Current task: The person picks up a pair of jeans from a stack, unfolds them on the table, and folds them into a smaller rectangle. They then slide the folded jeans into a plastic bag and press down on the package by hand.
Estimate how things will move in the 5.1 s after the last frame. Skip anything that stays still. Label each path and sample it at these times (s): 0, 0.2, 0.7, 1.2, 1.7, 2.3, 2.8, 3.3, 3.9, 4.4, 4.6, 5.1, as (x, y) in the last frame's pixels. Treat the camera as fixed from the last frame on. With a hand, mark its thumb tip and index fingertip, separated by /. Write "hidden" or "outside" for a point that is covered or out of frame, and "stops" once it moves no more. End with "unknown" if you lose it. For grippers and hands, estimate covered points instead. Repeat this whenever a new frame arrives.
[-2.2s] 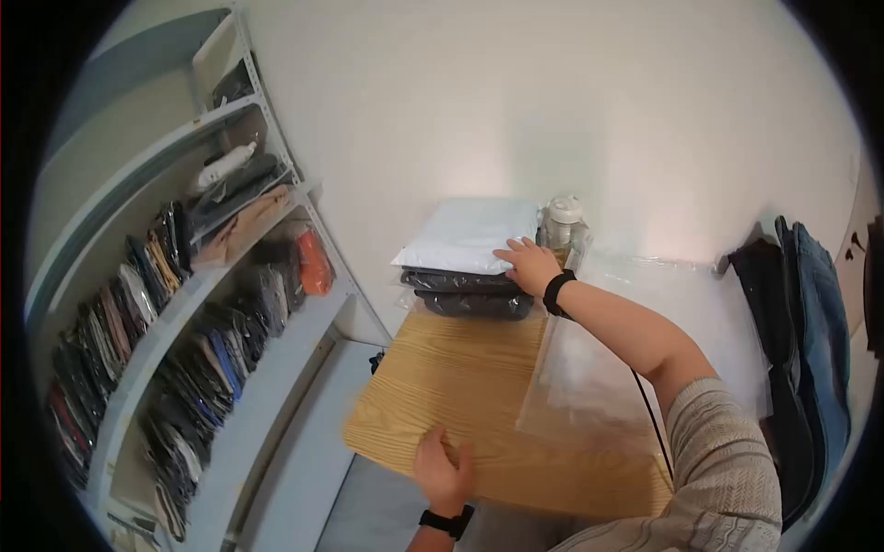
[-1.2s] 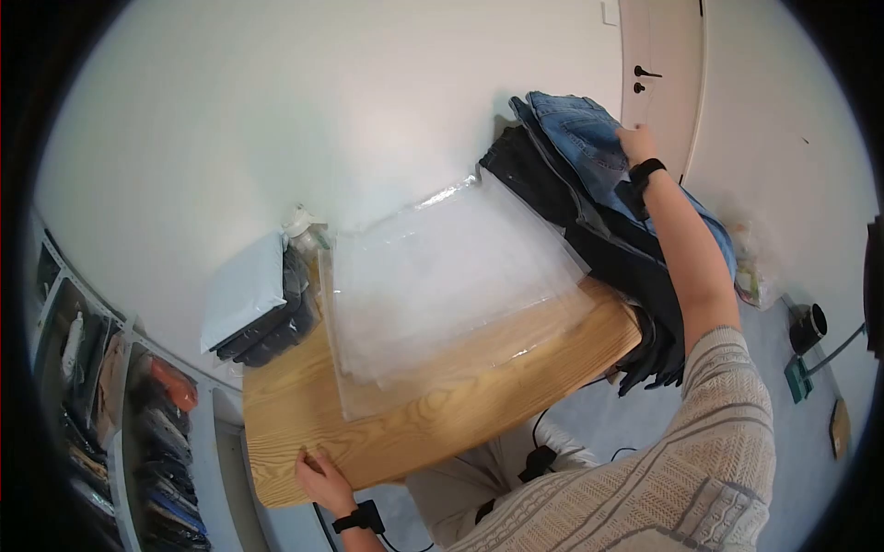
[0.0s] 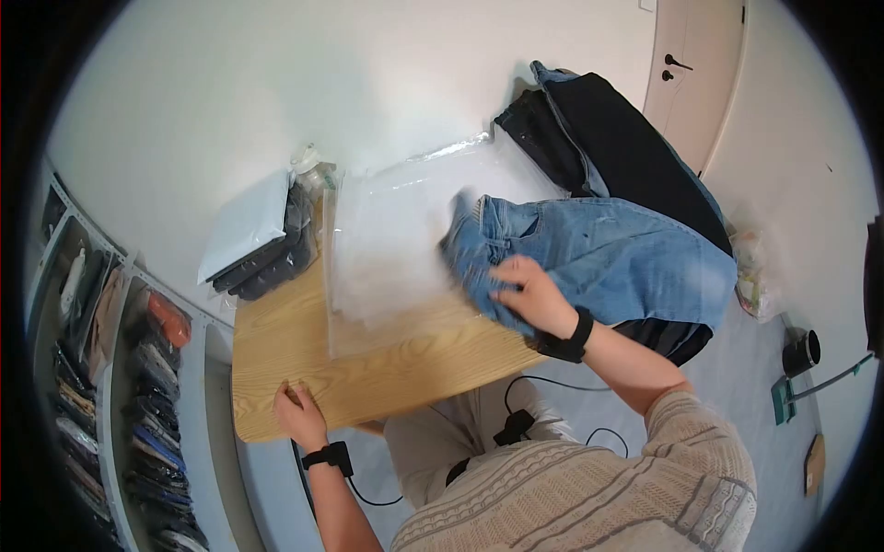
light blue jeans: (608, 255) (602, 261) (625, 231) (670, 241) (666, 241) (631, 252) (604, 265) (608, 268) (419, 256) (414, 292) (443, 281) (442, 286)
stack of clear plastic bags: (407, 241) (407, 241) (427, 244) (443, 217) (445, 212) (415, 209) stops
left hand: (298, 388)/(284, 386) (301, 388)/(285, 385) (471, 323)/(457, 288) (493, 265)/(476, 240) (482, 239)/(466, 217) (511, 240)/(509, 221) (517, 273)/(508, 245) (502, 254)/(490, 241) (246, 296)/(243, 277) (270, 348)/(245, 328) (338, 384)/(318, 342) (390, 358)/(388, 344)
right hand: (497, 299)/(487, 274) (506, 331)/(500, 293) (667, 239)/(636, 229) (707, 270)/(693, 264) (711, 275)/(695, 266) (538, 354)/(514, 329) (714, 270)/(728, 244) (739, 273)/(745, 270) (677, 104)/(698, 97) (604, 176)/(597, 142) (610, 172)/(612, 148) (636, 130)/(627, 126)

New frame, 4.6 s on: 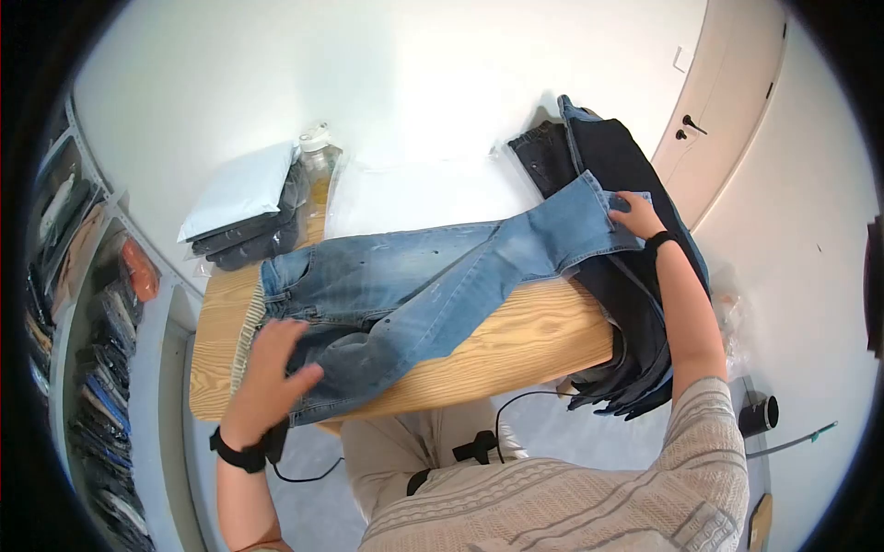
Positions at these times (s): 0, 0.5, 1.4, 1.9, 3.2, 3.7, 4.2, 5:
light blue jeans: (428, 290) (436, 292) (437, 336) (393, 336) (390, 335) (440, 343) (426, 342) (387, 354)
left hand: (313, 375)/(299, 327) (369, 357)/(369, 342) (266, 424)/(248, 415) (257, 431)/(246, 424) (228, 322)/(222, 312) (269, 458)/(280, 448) (276, 450)/(285, 437) (174, 425)/(184, 404)
right hand: (610, 215)/(616, 193) (644, 180)/(636, 175) (716, 274)/(709, 251) (408, 337)/(399, 329) (441, 352)/(434, 333) (665, 341)/(669, 346) (673, 318)/(663, 313) (712, 237)/(693, 236)

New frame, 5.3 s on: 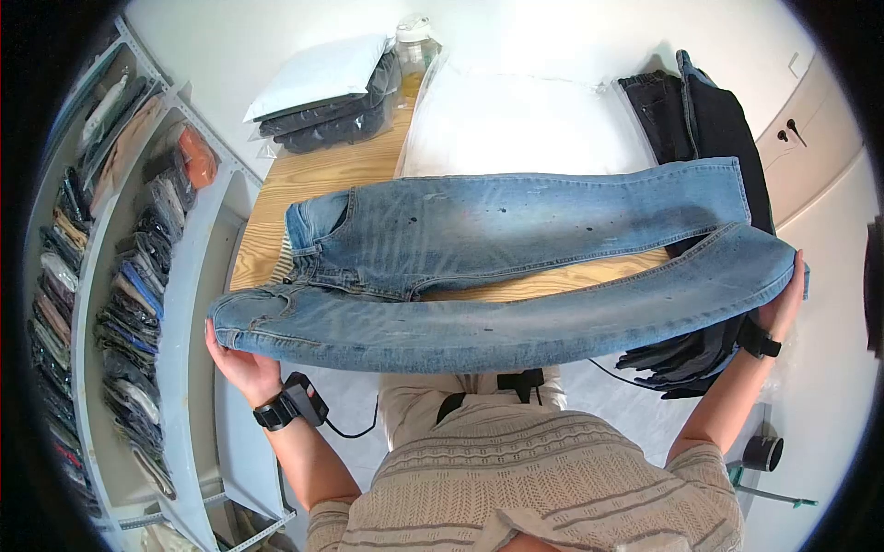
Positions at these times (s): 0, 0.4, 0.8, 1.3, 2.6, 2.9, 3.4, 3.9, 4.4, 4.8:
light blue jeans: (483, 269) (462, 327) (452, 334) (441, 278) (489, 264) (507, 294) (504, 331) (508, 384) (490, 348) (477, 239)
left hand: (207, 325)/(222, 301) (241, 376)/(252, 355) (270, 375)/(274, 361) (304, 372)/(299, 361) (290, 341)/(288, 306) (242, 332)/(230, 292) unknown
right hand: (797, 253)/(782, 247) (759, 300)/(749, 293) (789, 289)/(777, 276) (714, 284)/(735, 266) (462, 362)/(465, 308) (519, 387)/(525, 347) (602, 335)/(611, 334) (664, 340)/(674, 337) (778, 316)/(787, 291) (734, 229)/(738, 224)

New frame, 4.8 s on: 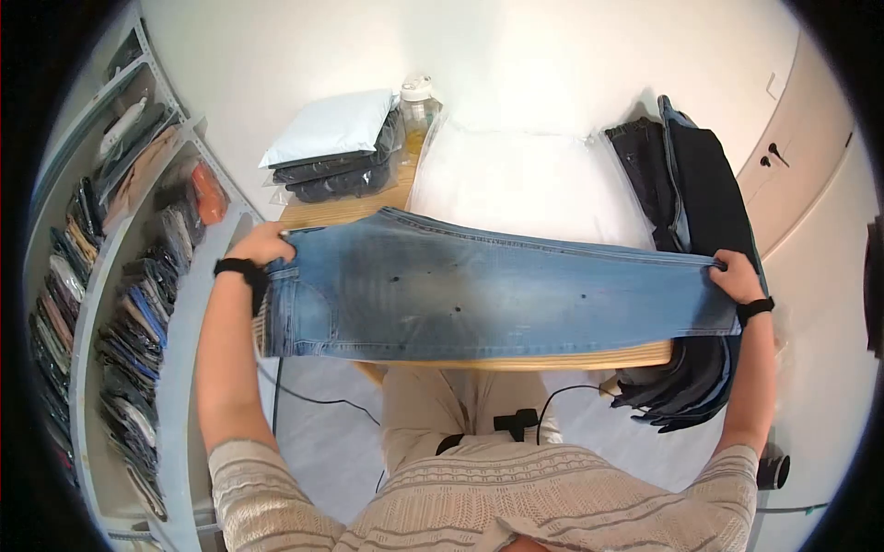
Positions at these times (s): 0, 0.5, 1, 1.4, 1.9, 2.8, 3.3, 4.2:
light blue jeans: (477, 297) (525, 302) (552, 303) (541, 307) (486, 306) (478, 304) (514, 310) (498, 299)
left hand: (287, 257)/(291, 239) (309, 299)/(314, 267) (359, 355)/(360, 330) (326, 327)/(329, 323) (298, 334)/(306, 301) (293, 283)/(301, 255) (365, 260)/(369, 234) (342, 344)/(358, 321)
right hand: (715, 271)/(719, 266) (730, 302)/(745, 282) (740, 299)/(735, 303) (737, 302)/(725, 306) (736, 299)/(722, 304) (728, 316)/(730, 310) (733, 324)/(729, 324) (746, 284)/(736, 278)

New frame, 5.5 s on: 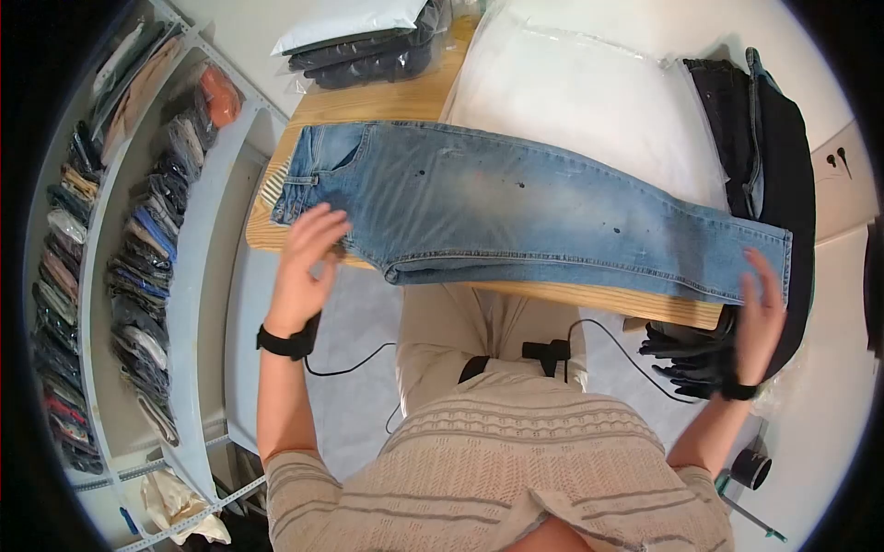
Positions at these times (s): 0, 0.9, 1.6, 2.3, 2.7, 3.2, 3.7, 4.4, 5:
light blue jeans: (525, 210) (502, 217) (503, 212) (496, 207) (498, 215) (487, 224) (485, 212) (475, 218) (474, 210)
left hand: (331, 259)/(347, 229) (393, 285)/(382, 273) (288, 194)/(271, 197) (302, 189)/(304, 160) (377, 261)/(372, 210) (373, 257)/(368, 215) (351, 251)/(367, 227) (343, 285)/(348, 263) (351, 245)/(343, 243)
right hand: (748, 277)/(750, 254) (434, 289)/(415, 250) (445, 284)/(417, 253) (441, 279)/(423, 247) (434, 311)/(422, 264) (380, 138)/(405, 141) (456, 299)/(427, 254) (463, 286)/(454, 264) (449, 258)/(454, 254)

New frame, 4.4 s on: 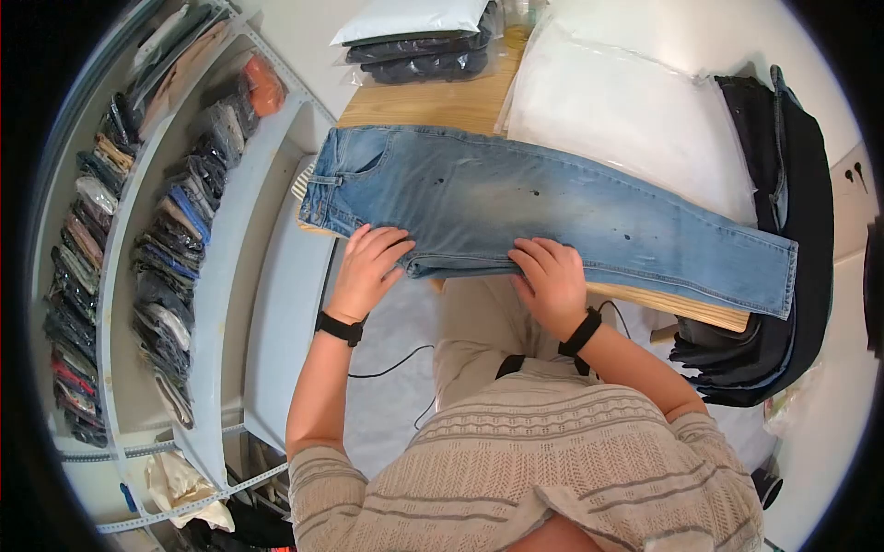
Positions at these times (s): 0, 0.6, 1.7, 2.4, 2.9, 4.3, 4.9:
light blue jeans: (532, 214) (529, 206) (544, 205) (596, 216) (604, 230) (662, 222) (626, 238)
left hand: (400, 269)/(410, 246) (412, 230)/(403, 228) (443, 232)/(445, 215) (464, 234)/(470, 205) stops
right hand: (521, 275)/(515, 253) (509, 247)/(513, 245) (525, 235)/(541, 237) (691, 291)/(695, 283) (676, 269)/(686, 240) (817, 311)/(816, 302) (794, 301)/(789, 288)

